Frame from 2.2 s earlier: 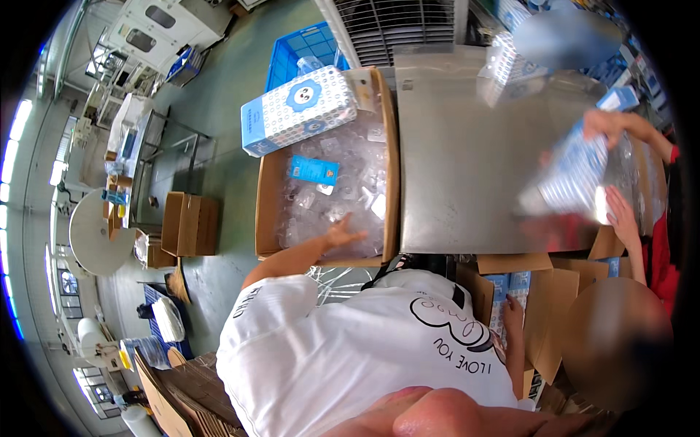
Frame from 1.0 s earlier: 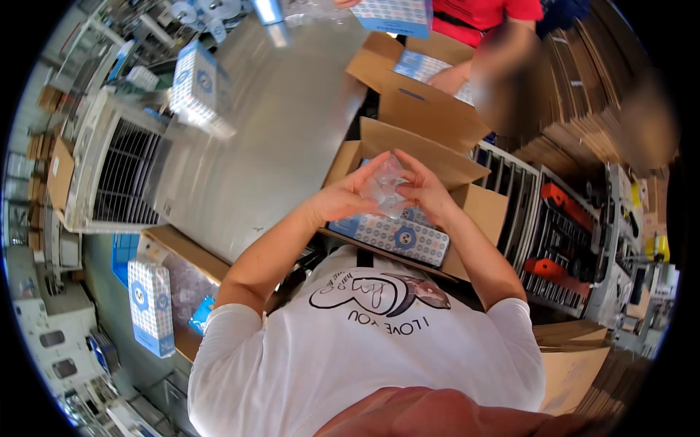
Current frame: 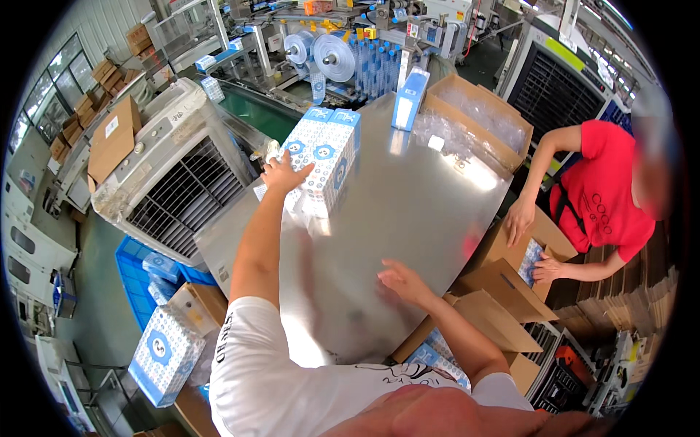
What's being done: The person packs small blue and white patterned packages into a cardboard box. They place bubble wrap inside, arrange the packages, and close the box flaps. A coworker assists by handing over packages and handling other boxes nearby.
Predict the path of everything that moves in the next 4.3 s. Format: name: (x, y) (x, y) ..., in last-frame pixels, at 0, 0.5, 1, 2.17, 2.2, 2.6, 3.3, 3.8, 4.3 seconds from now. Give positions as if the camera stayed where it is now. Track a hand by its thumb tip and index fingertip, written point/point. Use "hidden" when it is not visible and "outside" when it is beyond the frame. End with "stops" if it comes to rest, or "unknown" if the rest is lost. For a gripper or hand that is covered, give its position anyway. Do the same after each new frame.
brown cardboard box: (470, 344) (470, 344) (470, 344) (470, 344) (470, 344) (478, 350) (512, 369) (508, 375) (554, 378)
blue and white patterned package: (299, 150) (329, 247) (417, 314) (443, 350) (440, 348) (461, 340) (461, 340) hidden hidden
blue and white patterned package: (334, 158) (389, 217) (425, 222) (457, 309) (455, 309) (468, 304) (468, 304) hidden hidden
left hand: (314, 168)/(286, 150) (360, 307)/(360, 257) (411, 340)/(426, 295) (449, 341)/(465, 320) (447, 338)/(463, 316) (448, 317)/(442, 290) (489, 369)/(487, 349) (475, 327)/(476, 308) (503, 359)/(498, 342)
right hand: (386, 279)/(386, 262) (404, 239)/(428, 219) (452, 277)/(461, 219) (479, 355)/(491, 338) (483, 359)/(495, 343) (518, 376)/(516, 380) (486, 389)/(504, 358) (516, 375)/(516, 369) (533, 359)/(543, 348)

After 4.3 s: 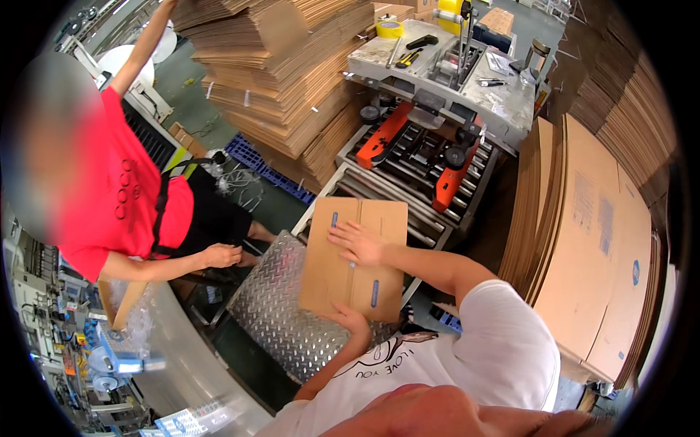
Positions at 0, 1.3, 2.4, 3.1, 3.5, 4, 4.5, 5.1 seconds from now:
brown cardboard box: (355, 259) (417, 215) hidden hidden hidden hidden hidden hidden
brown cardboard box: (599, 246) (606, 295) (287, 377) (262, 415) (273, 397) (273, 408) (279, 378) (295, 389)
left hand: (335, 302)/(314, 309) (336, 334)/(337, 330) (215, 407)/(188, 397) (204, 374)/(203, 376) (259, 384)/(245, 372) (286, 389)/(244, 382) (232, 397)/(220, 394) (249, 388)/(266, 375)
right hand: (343, 254)/(331, 237) (543, 323)/(533, 313) (285, 282)/(279, 269) (354, 342)/(307, 317) (334, 389)/(311, 359) (251, 326)/(213, 306) (322, 297)/(324, 288) (287, 328)/(283, 314)

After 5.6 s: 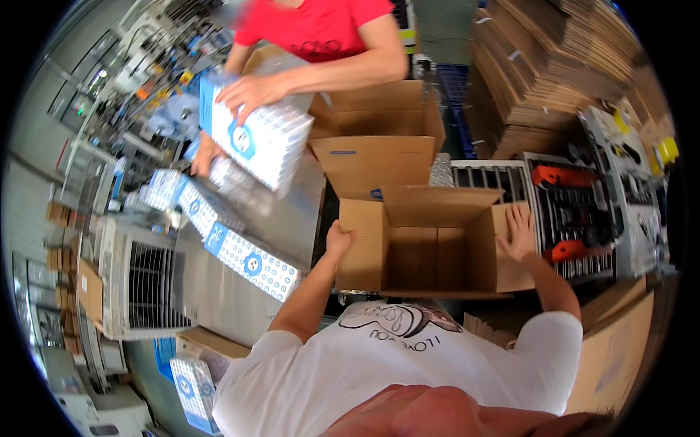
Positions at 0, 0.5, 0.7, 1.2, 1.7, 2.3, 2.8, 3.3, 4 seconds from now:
brown cardboard box: (432, 243) (374, 244) (382, 237) (286, 252) (286, 252) (286, 252) (381, 240) (371, 227) (371, 227)
blue and white patterned package: (254, 263) (254, 263) (254, 263) (233, 282) (160, 270) (397, 260) (388, 281) hidden hidden
blue and white patterned package: (202, 208) (202, 208) (202, 208) (196, 213) (211, 248) (260, 180) (359, 249) hidden hidden
blue and white patterned package: hidden hidden hidden hidden hidden (160, 191) (160, 191) (160, 191) (199, 253)
blue and white patterned package: hidden hidden hidden (180, 178) (180, 178) (180, 178) (180, 178) (216, 169) (250, 163)
left hand: (355, 229)/(347, 220) (342, 246)/(346, 217) (264, 284)/(269, 238) (251, 295)/(232, 264) (164, 285)/(168, 271) (378, 274)/(391, 239) (321, 254)/(323, 242) (279, 279)/(269, 264) (265, 260)/(251, 236)
right hand: (499, 237)/(510, 208) (427, 248)/(445, 217) (439, 247)/(452, 215) (211, 200)/(215, 178) (251, 229)/(244, 191) (372, 184)/(337, 118) (382, 265)/(372, 258) (206, 193)/(193, 165) (230, 199)/(239, 169)

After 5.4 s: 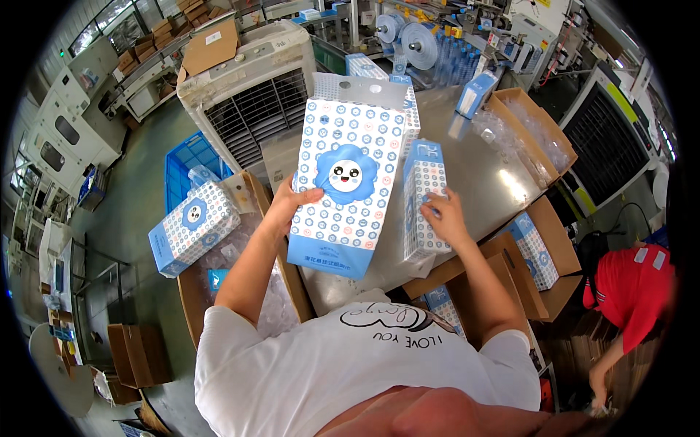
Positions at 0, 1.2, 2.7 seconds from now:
blue and white patterned package: (346, 180) (354, 202) (361, 216)
blue and white patterned package: (424, 200) (427, 199) (438, 207)
left hand: (323, 191)/(319, 175) (328, 200)/(331, 191) (351, 237)/(345, 220)
right hand: (422, 215)/(425, 205) (382, 228)/(399, 195) (444, 197)/(465, 181)

